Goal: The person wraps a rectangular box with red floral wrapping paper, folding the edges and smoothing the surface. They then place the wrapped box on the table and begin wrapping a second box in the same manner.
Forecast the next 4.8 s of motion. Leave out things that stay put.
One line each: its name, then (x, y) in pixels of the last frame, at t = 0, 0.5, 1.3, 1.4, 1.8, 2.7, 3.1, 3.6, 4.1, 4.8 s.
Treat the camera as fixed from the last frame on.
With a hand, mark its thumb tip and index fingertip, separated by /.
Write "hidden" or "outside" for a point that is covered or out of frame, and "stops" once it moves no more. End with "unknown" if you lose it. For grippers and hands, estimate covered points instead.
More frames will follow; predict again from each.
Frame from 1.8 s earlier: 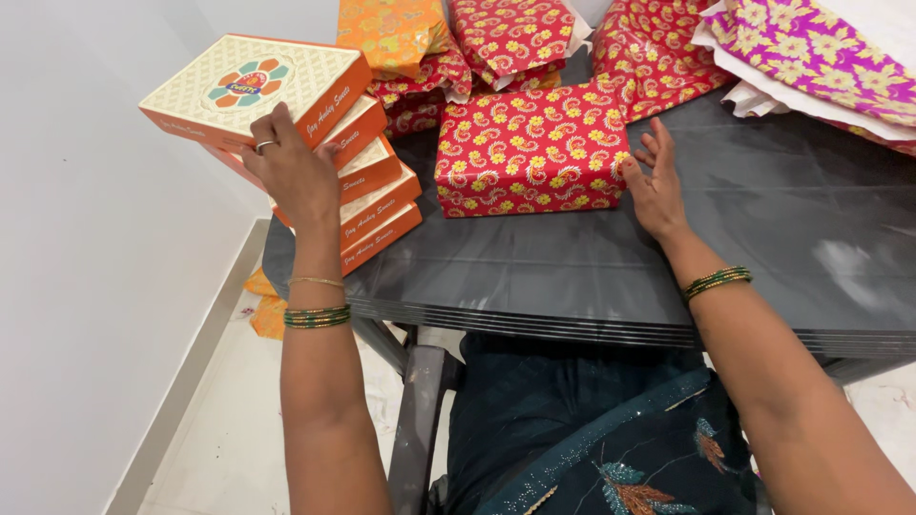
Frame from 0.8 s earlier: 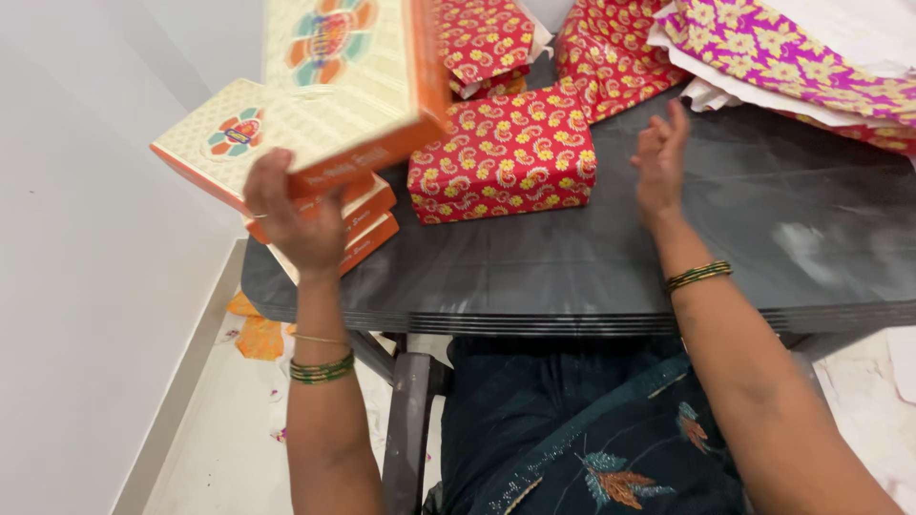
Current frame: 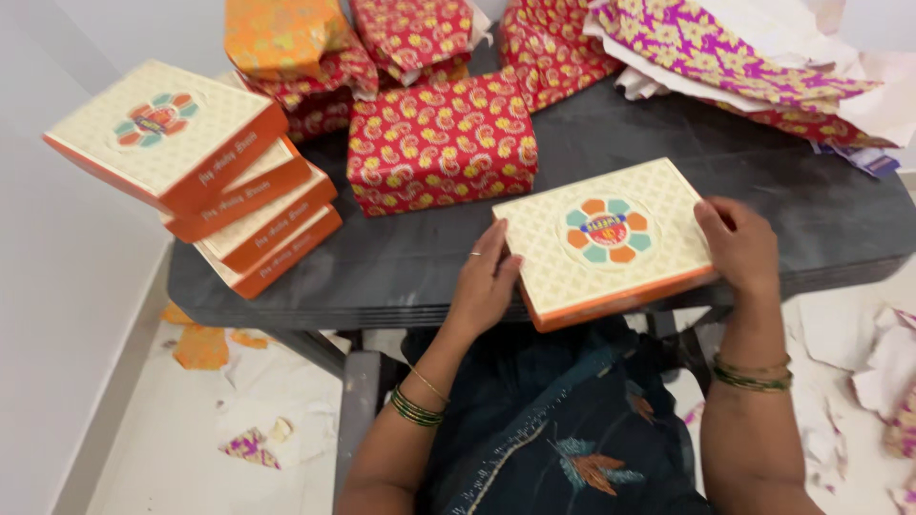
cream and orange sweets box: (605, 239) (607, 230) (626, 228) (632, 228) (637, 225) (630, 225) (630, 226) (623, 230) (610, 249) (634, 246)
red floral wrapping paper sheet: (551, 50) (551, 50) (551, 50) (551, 50) (551, 50) (551, 50) (551, 50) (551, 50) (540, 3) outside
left hand: (523, 262)/(503, 222) (552, 315)/(524, 226) (579, 303)/(546, 223) (587, 305)/(554, 226) (585, 303)/(557, 232) (581, 304)/(554, 234) (583, 305)/(555, 234) (589, 314)/(561, 242) (570, 294)/(571, 273) (570, 294)/(571, 266)
right hand: (700, 209)/(711, 197) (679, 218)/(701, 199) (708, 225)/(721, 205) (727, 212)/(742, 197) (758, 197)/(771, 187) (758, 202)/(756, 202) (746, 187)/(746, 186) (567, 140)/(565, 127) (526, 101)/(524, 96) outside

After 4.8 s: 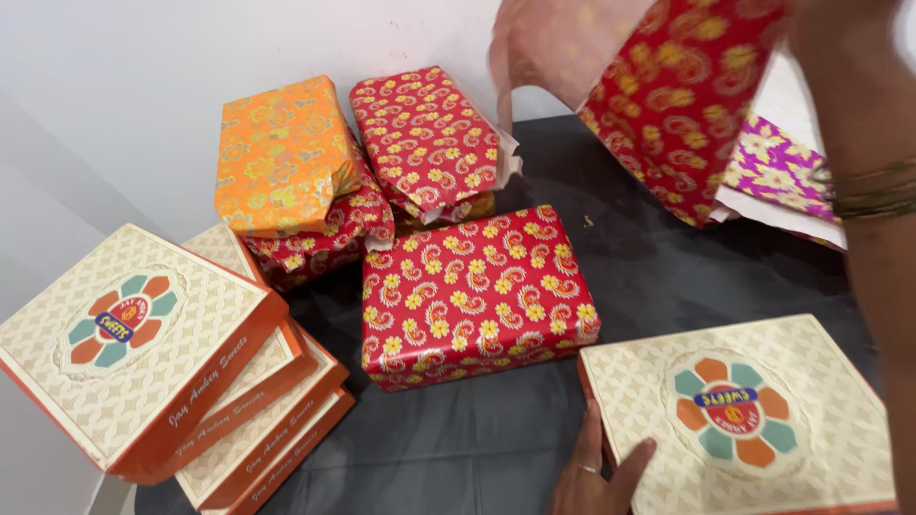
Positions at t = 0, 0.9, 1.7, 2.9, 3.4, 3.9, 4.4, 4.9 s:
cream and orange sweets box: (734, 418) (694, 481) (876, 405) outside outside outside outside outside
red floral wrapping paper sheet: (651, 79) (611, 293) (650, 390) (754, 430) (905, 393) (792, 366) (706, 376) (651, 385)
left hand: (650, 470)/(652, 438) outside/(662, 456) outside/(667, 498) (594, 490)/(579, 476) (688, 397)/(701, 402) (609, 410)/(619, 389) outside/(667, 467) (486, 446)/(488, 412)
right hand: outside outside (889, 458)/(881, 437) outside outside outside outside/(895, 445) outside/(914, 476)

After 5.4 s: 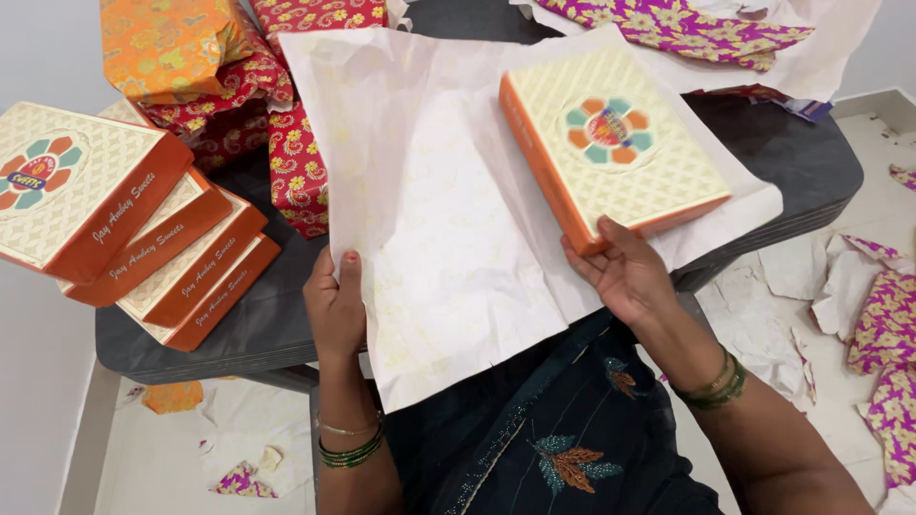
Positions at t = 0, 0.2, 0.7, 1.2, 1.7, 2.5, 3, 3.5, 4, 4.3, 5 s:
cream and orange sweets box: (611, 140) (601, 157) (602, 159) (602, 159) (609, 168) (570, 193) (570, 193) (565, 194) (574, 192) stops
red floral wrapping paper sheet: (479, 207) (483, 215) (493, 217) (505, 225) (506, 224) (527, 143) (508, 142) stops
left hand: (350, 252)/(361, 239) (355, 252)/(361, 232) (378, 270)/(399, 260) (542, 390)/(542, 378) (529, 342)/(524, 329) (409, 68)/(410, 59) (400, 135)/(319, 113) (514, 286)/(483, 243) (524, 296)/(508, 258) (537, 310)/(518, 267) (605, 309)/(586, 268)
right hand: (605, 220)/(597, 226) (592, 223)/(579, 223) (629, 248)/(610, 251) (704, 153)/(716, 149) (633, 146)/(654, 141) (592, 333)/(595, 301) (673, 222)/(680, 190) (680, 199)/(682, 155) (676, 190)/(690, 144) (706, 187)/(711, 150) (725, 182)/(747, 156)

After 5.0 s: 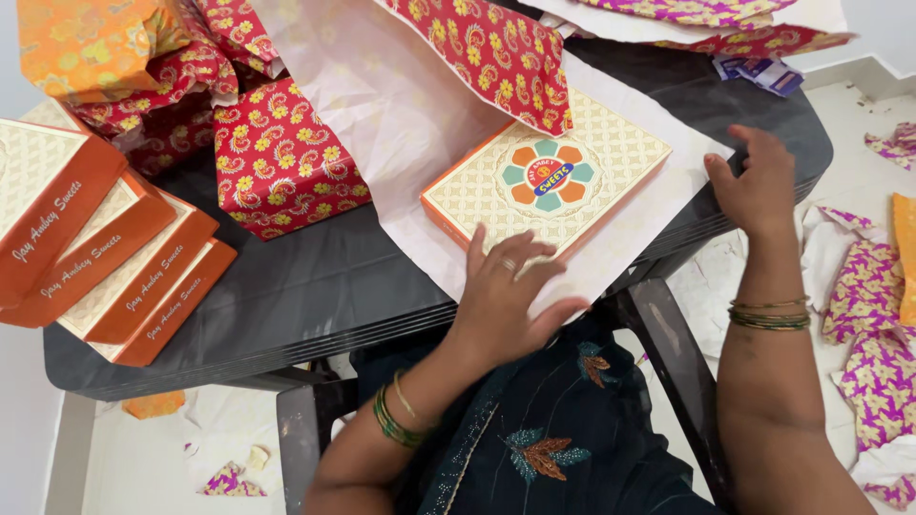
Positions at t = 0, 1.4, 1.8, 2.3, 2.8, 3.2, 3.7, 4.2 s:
red floral wrapping paper sheet: (465, 129) (467, 139) (466, 141) (466, 142) (456, 153) (460, 147) stops
left hand: (578, 308)/(559, 265) (589, 232)/(578, 176) (584, 238)/(580, 182) (598, 266)/(581, 204) (566, 295)/(554, 278) (538, 276)/(538, 266) (531, 267)/(533, 260) (533, 269)/(534, 264)
right hand: (704, 164)/(727, 136) (668, 198)/(679, 215) (667, 198)/(677, 216) (670, 196)/(679, 214) (661, 161)/(664, 182) (657, 158)/(652, 154) (677, 155)/(683, 123) (730, 124)/(722, 112)

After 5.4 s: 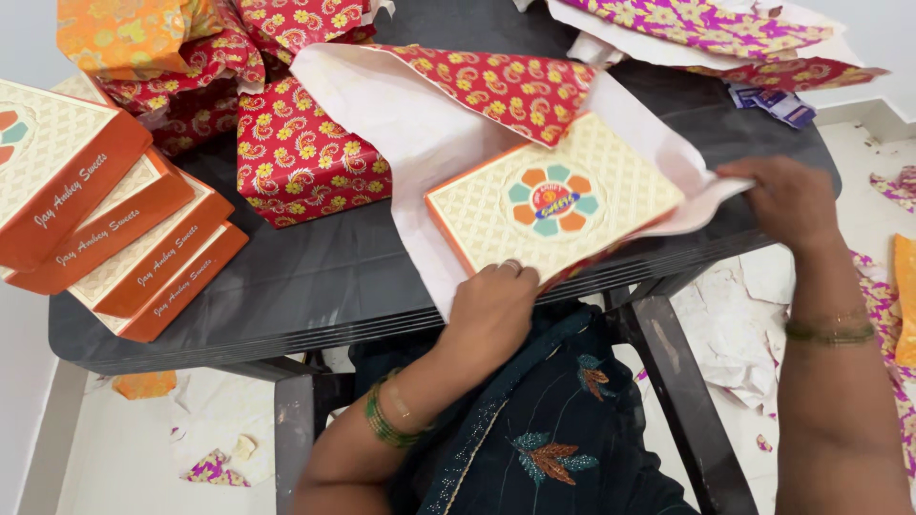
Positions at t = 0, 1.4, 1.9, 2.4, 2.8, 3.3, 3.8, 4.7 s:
cream and orange sweets box: (551, 203) (562, 218) stops
red floral wrapping paper sheet: (508, 146) (555, 150) (554, 153) (551, 150) (556, 152) stops
left hand: (519, 296)/(521, 289) (489, 277)/(481, 273) (469, 298)/(465, 283) (430, 286)/(429, 282) (395, 269)/(392, 266) (565, 324)/(552, 264) (538, 286)/(545, 262) (535, 282)/(543, 260)
right hand: (750, 179)/(727, 172) (688, 318)/(701, 275) (577, 270)/(583, 258) (573, 270)/(580, 258) (574, 266)/(584, 260) (578, 262)/(585, 257) (719, 284)/(745, 240) (747, 290)/(746, 287)

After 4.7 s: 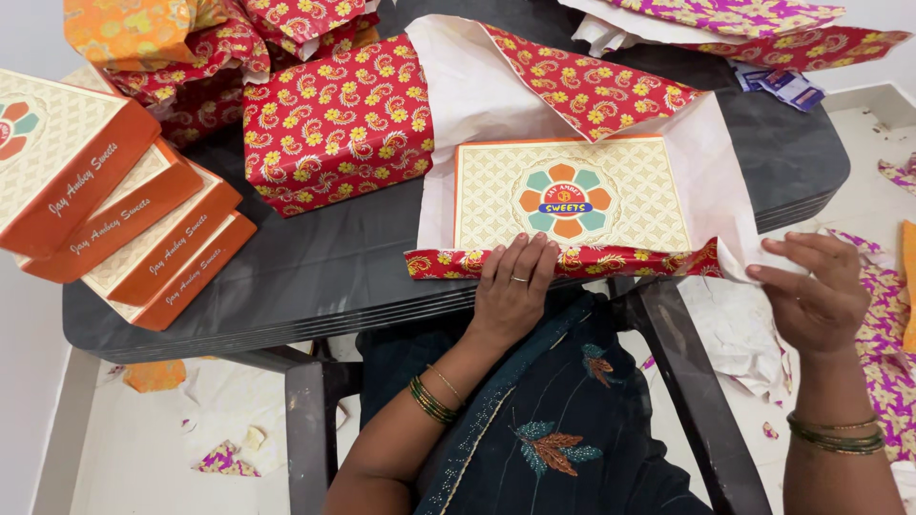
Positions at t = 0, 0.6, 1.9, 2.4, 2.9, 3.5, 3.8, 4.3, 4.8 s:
cream and orange sweets box: (567, 200) (567, 200) (567, 200) (567, 200) (564, 194) (575, 221) (587, 245) (592, 239) hidden
red floral wrapping paper sheet: (568, 136) (568, 134) (560, 132) (565, 130) (566, 127) (588, 158) (596, 198) (591, 194) (588, 147)
left hand: (546, 267)/(553, 244) (547, 266)/(553, 243) (528, 268)/(515, 240) (412, 240)/(401, 223) (545, 282)/(558, 249) (556, 292)/(564, 252) (576, 316)/(583, 267) (583, 307)/(587, 261) (559, 237)/(571, 204)
right hand: (759, 272)/(759, 268) (769, 267)/(777, 269) (623, 245)/(624, 216) (629, 241)/(628, 217) (620, 269)/(628, 218) (663, 299)/(654, 246) (698, 332)/(684, 246) (666, 191)/(631, 178) (688, 239)/(687, 141)

